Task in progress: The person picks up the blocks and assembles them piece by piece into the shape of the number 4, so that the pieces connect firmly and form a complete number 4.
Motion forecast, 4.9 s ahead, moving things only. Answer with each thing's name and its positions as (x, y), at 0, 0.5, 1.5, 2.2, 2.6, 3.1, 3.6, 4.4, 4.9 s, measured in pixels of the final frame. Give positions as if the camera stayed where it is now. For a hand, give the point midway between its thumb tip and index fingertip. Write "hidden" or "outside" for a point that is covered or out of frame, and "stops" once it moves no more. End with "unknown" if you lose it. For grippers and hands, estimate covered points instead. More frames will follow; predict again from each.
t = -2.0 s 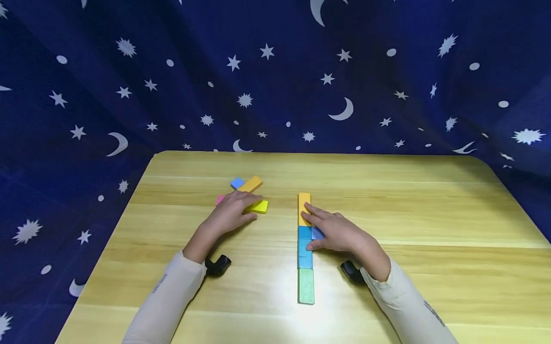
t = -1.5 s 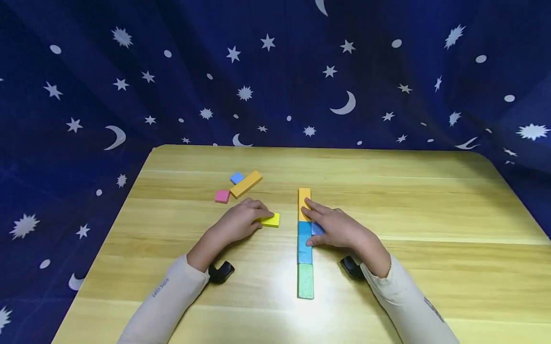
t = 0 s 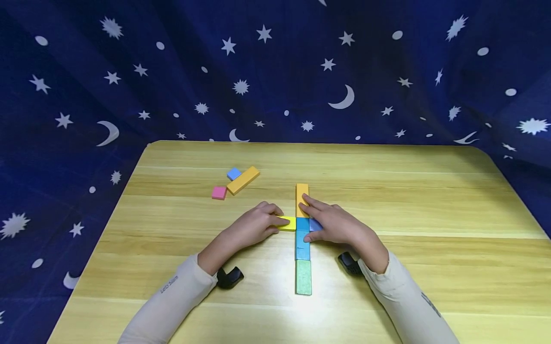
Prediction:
left hand: (290, 228) (291, 229) (291, 230) (291, 229) (309, 232) (314, 237) (311, 240) (280, 223) (281, 223)

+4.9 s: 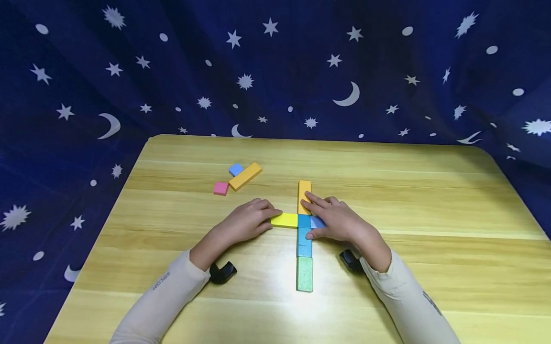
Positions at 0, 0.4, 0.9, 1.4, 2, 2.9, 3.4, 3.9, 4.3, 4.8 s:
small pink square block: (221, 188) (221, 188) (221, 188) (222, 188) (233, 202) (260, 215) stops
left hand: (284, 220) (284, 220) (275, 210) (236, 188) (241, 206) (271, 217) unknown

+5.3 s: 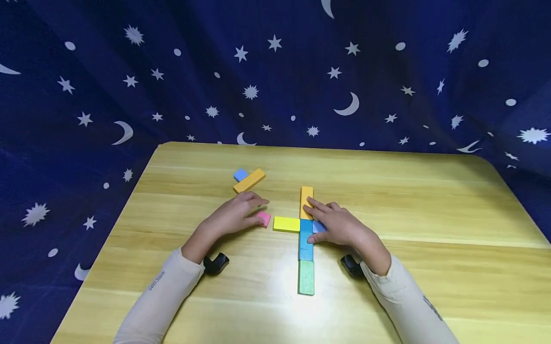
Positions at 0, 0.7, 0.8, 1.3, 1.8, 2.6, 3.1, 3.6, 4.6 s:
long orange block: (250, 181) (250, 184) (250, 184) (259, 185) (264, 189) (265, 193) stops
left hand: (271, 213) (257, 196) (258, 197) (266, 200) (268, 204) (271, 213) (275, 217) stops

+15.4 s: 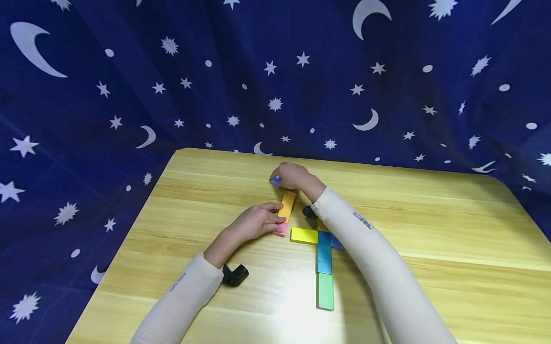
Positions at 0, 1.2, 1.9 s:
small blue square block: (276, 180) (293, 186) (292, 188)
right hand: (279, 183) (295, 189) (296, 190)

